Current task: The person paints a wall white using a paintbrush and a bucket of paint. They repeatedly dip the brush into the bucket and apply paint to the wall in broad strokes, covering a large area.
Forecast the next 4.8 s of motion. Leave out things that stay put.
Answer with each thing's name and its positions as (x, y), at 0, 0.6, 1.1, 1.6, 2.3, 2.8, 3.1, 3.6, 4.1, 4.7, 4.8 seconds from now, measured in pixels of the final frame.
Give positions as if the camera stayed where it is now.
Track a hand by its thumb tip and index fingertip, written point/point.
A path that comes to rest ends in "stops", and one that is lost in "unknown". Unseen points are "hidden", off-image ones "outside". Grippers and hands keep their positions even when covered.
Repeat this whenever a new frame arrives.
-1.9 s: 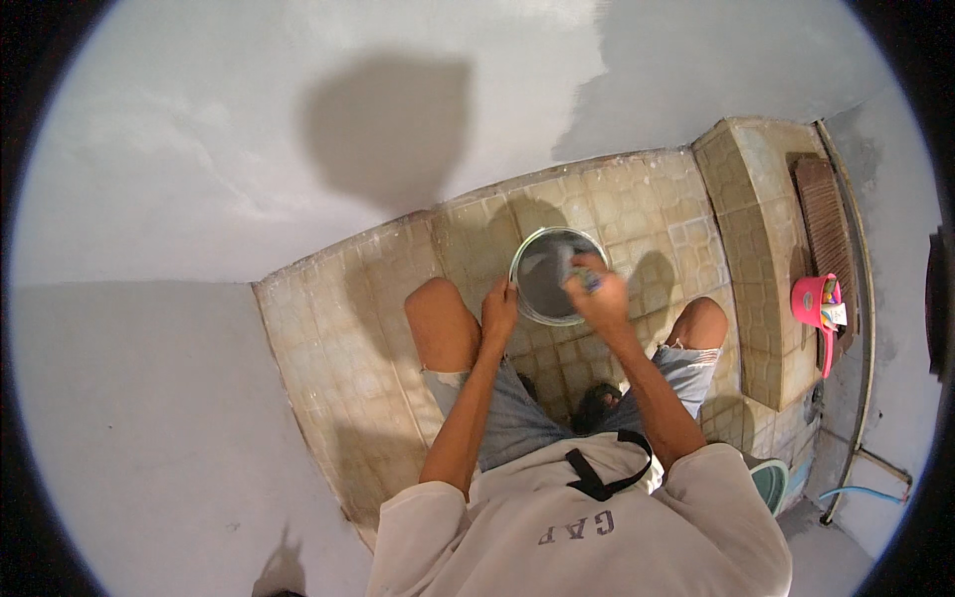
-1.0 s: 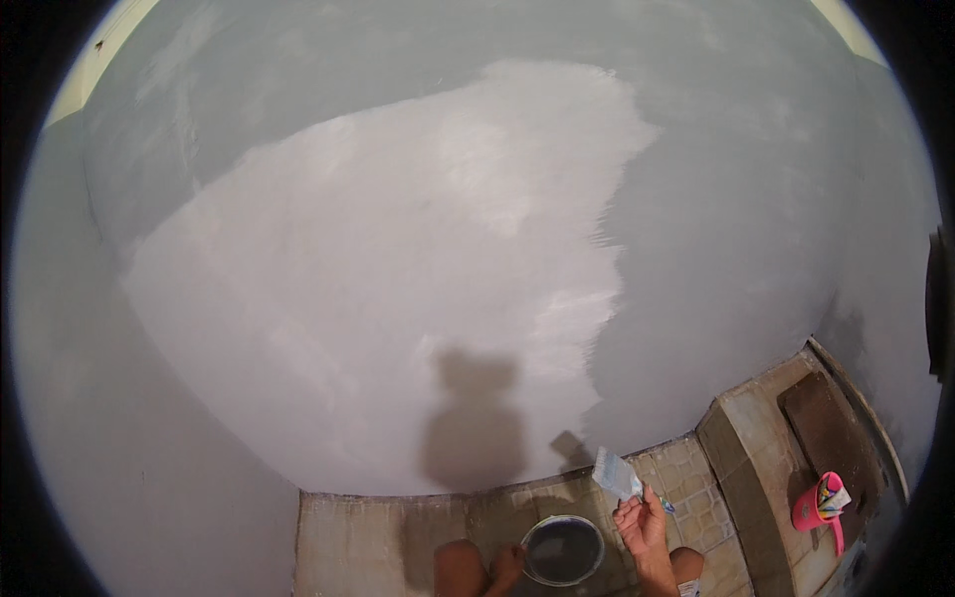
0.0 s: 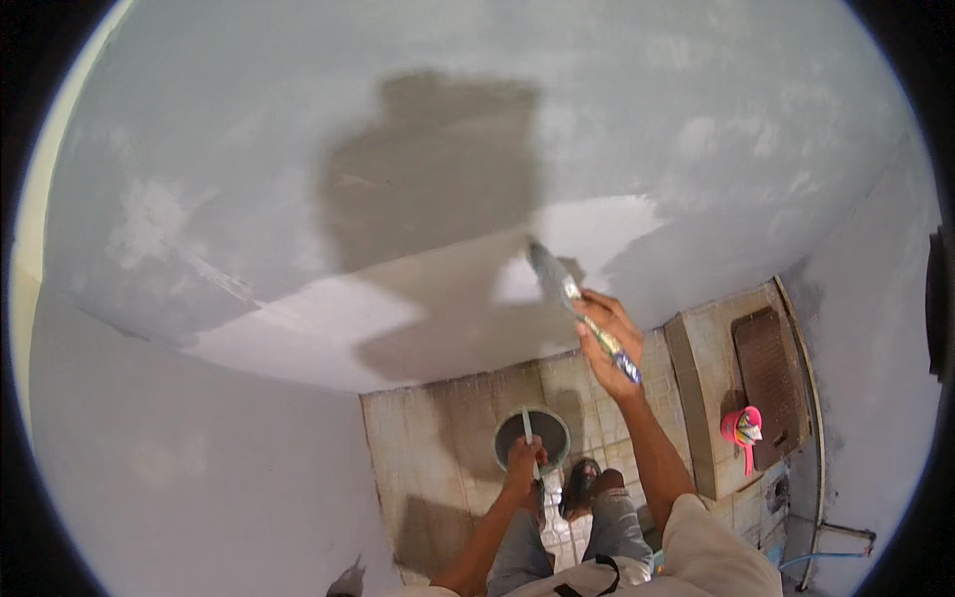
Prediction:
wide paintbrush: (577, 303) (621, 287) (611, 286) (557, 297) (630, 284) (503, 310) (623, 277) (588, 278) (686, 263) (629, 279) (663, 272)
small paint bucket: (531, 442) (489, 461) (456, 461) (463, 460) (454, 462) (453, 457) (463, 456) (462, 458) (467, 455) (477, 458) (477, 459)
left hand: (537, 437)/(538, 445) (477, 470)/(479, 476) (446, 468)/(448, 473) (440, 466)/(442, 471) (435, 464)/(437, 472) (434, 461)/(435, 468) (442, 460)/(441, 464) (443, 459)/(445, 465) (442, 458)/(442, 463) (450, 462)/(450, 466) (450, 463)/(450, 468)
right hand: (581, 320)/(577, 298) (610, 312)/(614, 291) (611, 308)/(613, 289) (548, 318)/(555, 296) (620, 299)/(630, 283) (499, 328)/(505, 300) (621, 289)/(625, 272) (580, 295)/(589, 272) (688, 273)/(691, 260) (623, 294)/(628, 274) (663, 286)/(664, 272)

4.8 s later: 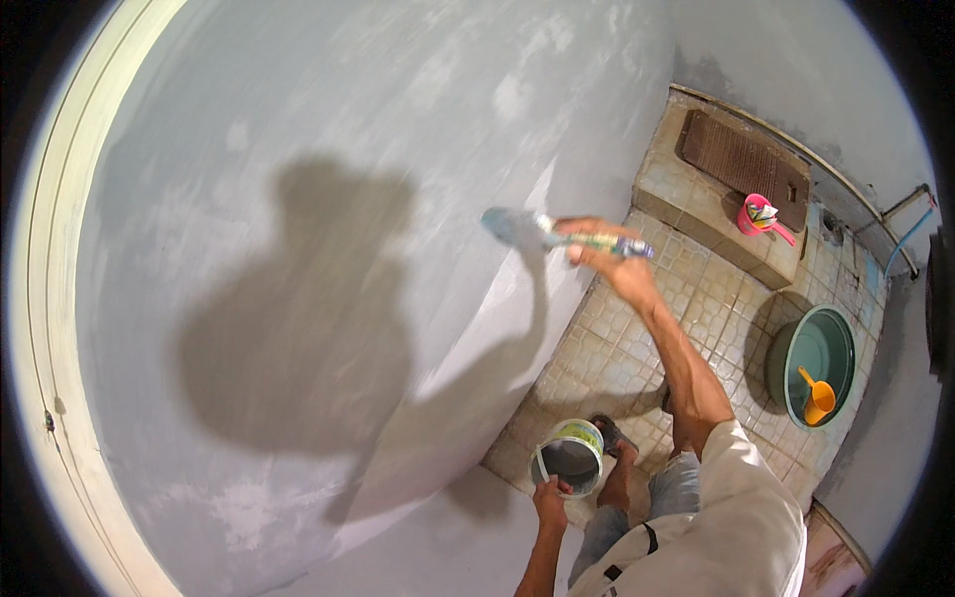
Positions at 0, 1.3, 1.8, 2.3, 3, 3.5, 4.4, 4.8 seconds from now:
wide paintbrush: (558, 236) (605, 185) (554, 290) (570, 248) (580, 246) (603, 432) (561, 276) (494, 357)
small paint bucket: (569, 458) (571, 456) (569, 459) (567, 460) (563, 467) (559, 470) (549, 499) (543, 497)
left hand: (553, 477)/(556, 480) (557, 477)/(561, 481) (552, 478)/(558, 481) (553, 480)/(558, 485) (552, 485)/(557, 488) (546, 480)/(556, 475) (540, 498)/(546, 501) (537, 501)/(542, 503)
right hand: (568, 250)/(559, 232) (604, 205)/(601, 189) (564, 303)/(557, 290) (566, 272)/(566, 260) (584, 265)/(582, 253) (603, 429)/(604, 417) (570, 284)/(568, 266) (508, 372)/(498, 357)

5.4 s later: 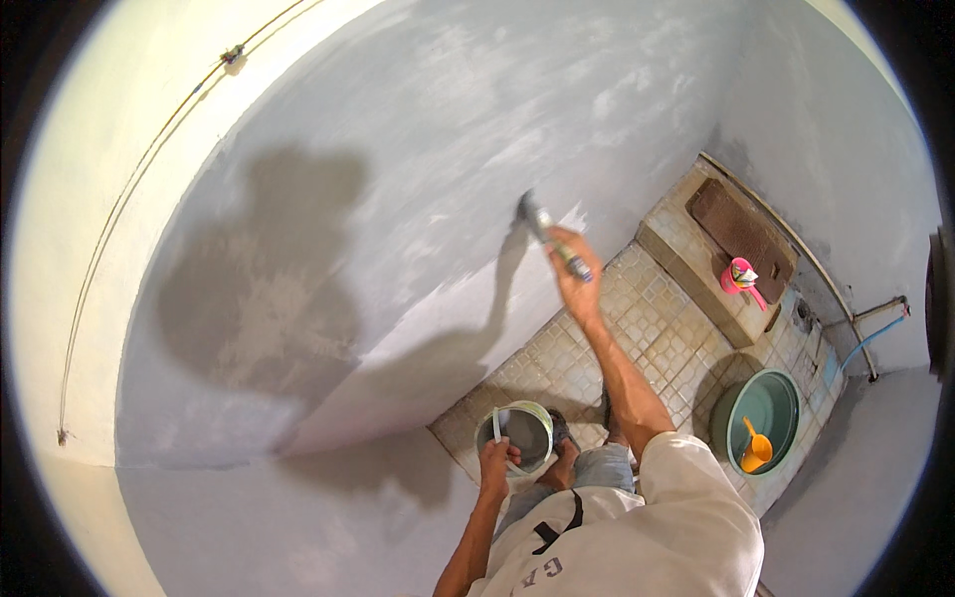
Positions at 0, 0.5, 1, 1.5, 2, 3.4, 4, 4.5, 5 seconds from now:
wide paintbrush: (549, 231) (591, 293) (586, 373) (578, 374) (570, 375) (561, 331) (556, 268) (546, 277) (479, 345)
small paint bucket: (516, 437) (514, 436) (521, 418) (528, 417) (522, 423) (513, 412) (499, 445) stops
left hand: (506, 439)/(508, 445) (506, 432)/(510, 435) (491, 396)/(522, 401) (497, 380)/(536, 386) (487, 384)/(530, 390) (465, 411)/(496, 410) (454, 451)/(478, 449) stops
right hand: (547, 251)/(548, 234) (599, 293)/(593, 286) (569, 386)/(579, 382) (538, 397)/(541, 392) (561, 384)/(563, 373) (578, 355)/(574, 337) (576, 283)/(571, 269) (557, 303)/(558, 285) (501, 363)/(495, 347)

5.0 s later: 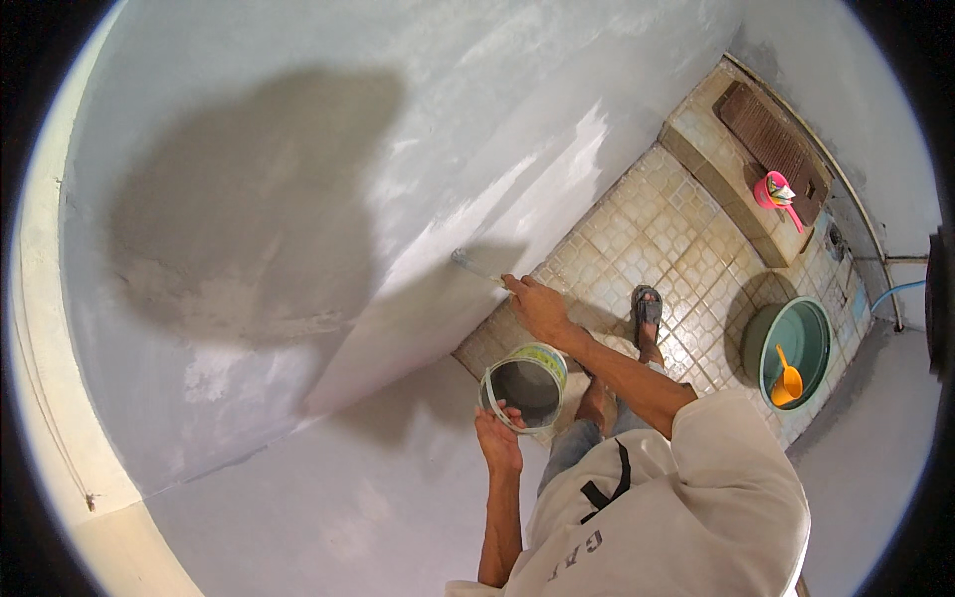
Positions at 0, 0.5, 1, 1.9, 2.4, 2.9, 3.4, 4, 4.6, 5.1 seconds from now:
wide paintbrush: (489, 275) (578, 179) (515, 229) (503, 235) (541, 184) (572, 165) (581, 164) (625, 132) (580, 164) (621, 131)
right hand: (516, 295)/(509, 275) (589, 209)/(588, 186) (545, 255)/(532, 233) (531, 265)/(518, 244) (562, 226)/(559, 196) (599, 185)/(589, 169) (581, 196)/(586, 178) (642, 154)/(637, 138) (612, 189)/(599, 167) (624, 161)/(624, 141)

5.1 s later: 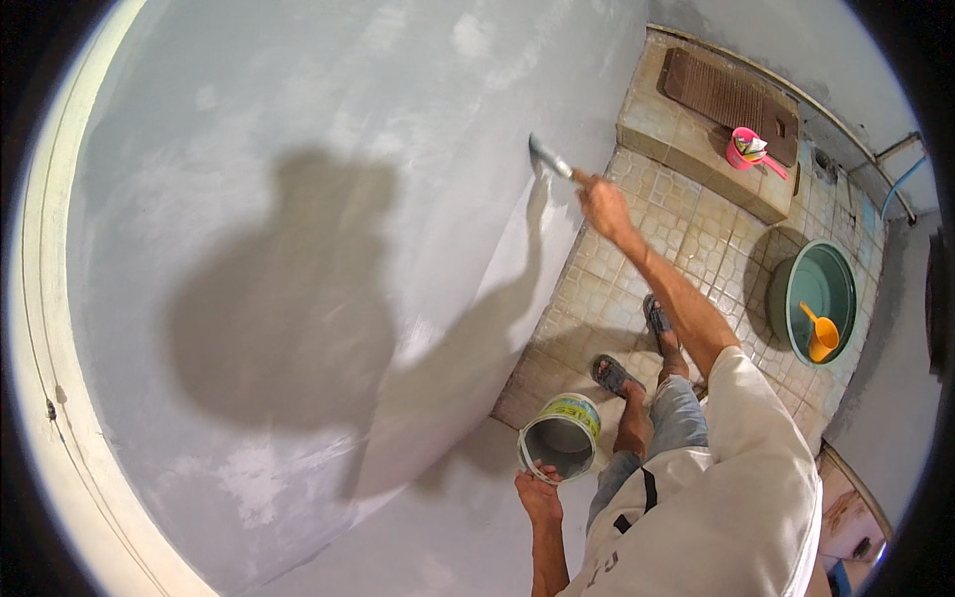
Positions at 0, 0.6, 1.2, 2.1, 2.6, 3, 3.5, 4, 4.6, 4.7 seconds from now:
wide paintbrush: (561, 166) (559, 178) (529, 247) (532, 255) (575, 178) (539, 264) (575, 191) (532, 236) (547, 195) (532, 219)
right hand: (575, 194)/(567, 174) (582, 189)/(571, 175) (564, 259)/(546, 242) (559, 265)/(544, 248) (587, 204)/(581, 186) (567, 268)/(550, 254) (585, 219)/(576, 199) (565, 246)/(550, 234) (562, 224)/(556, 201) (553, 247)/(544, 223)

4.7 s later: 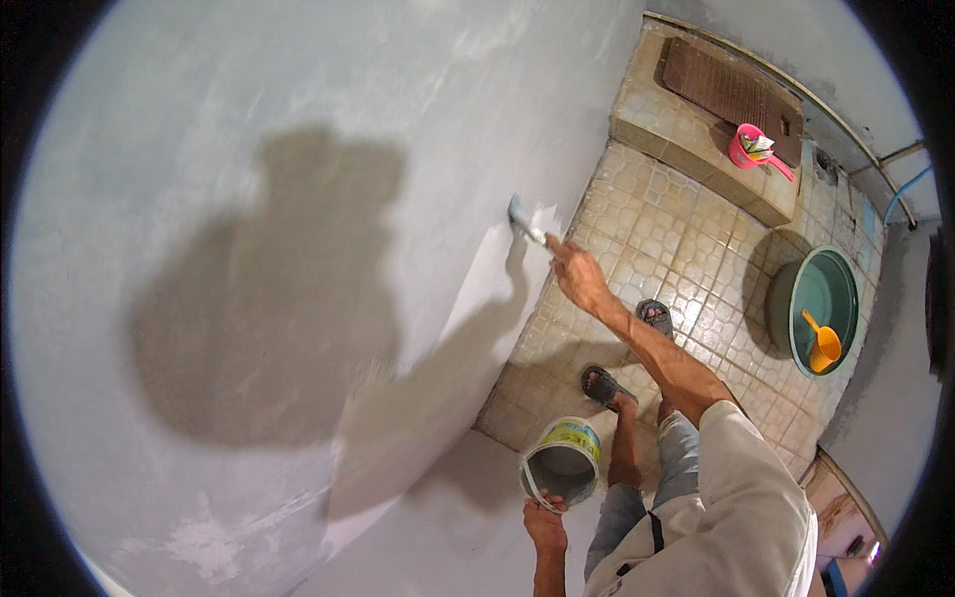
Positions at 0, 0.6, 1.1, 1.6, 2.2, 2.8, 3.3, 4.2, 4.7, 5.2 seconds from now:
wide paintbrush: (533, 230) (583, 159) (545, 250) (596, 128) (577, 390) (668, 486) (678, 464) (621, 506) (625, 490) (606, 484)
small paint bucket: (561, 463) (563, 460) (562, 460) (561, 458) (555, 478) (558, 503) (566, 501) (535, 495) (540, 495) (541, 485)
left hand: (525, 501)/(543, 493) (526, 503)/(542, 495) (522, 501)/(541, 493) (521, 501)/(541, 492) (527, 497)/(546, 487) (545, 504)/(546, 491) (554, 507)/(554, 489) (535, 498)/(538, 485) (539, 500)/(542, 485) (543, 489)/(546, 475)
right hand: (557, 264)/(547, 235) (611, 177)/(601, 160) (583, 260)/(565, 241) (618, 161)/(607, 136) (605, 416)/(588, 383) (660, 512)/(666, 481) (732, 449)/(697, 453) (668, 505)/(635, 497) (678, 497)/(649, 486) (657, 485)/(630, 477)

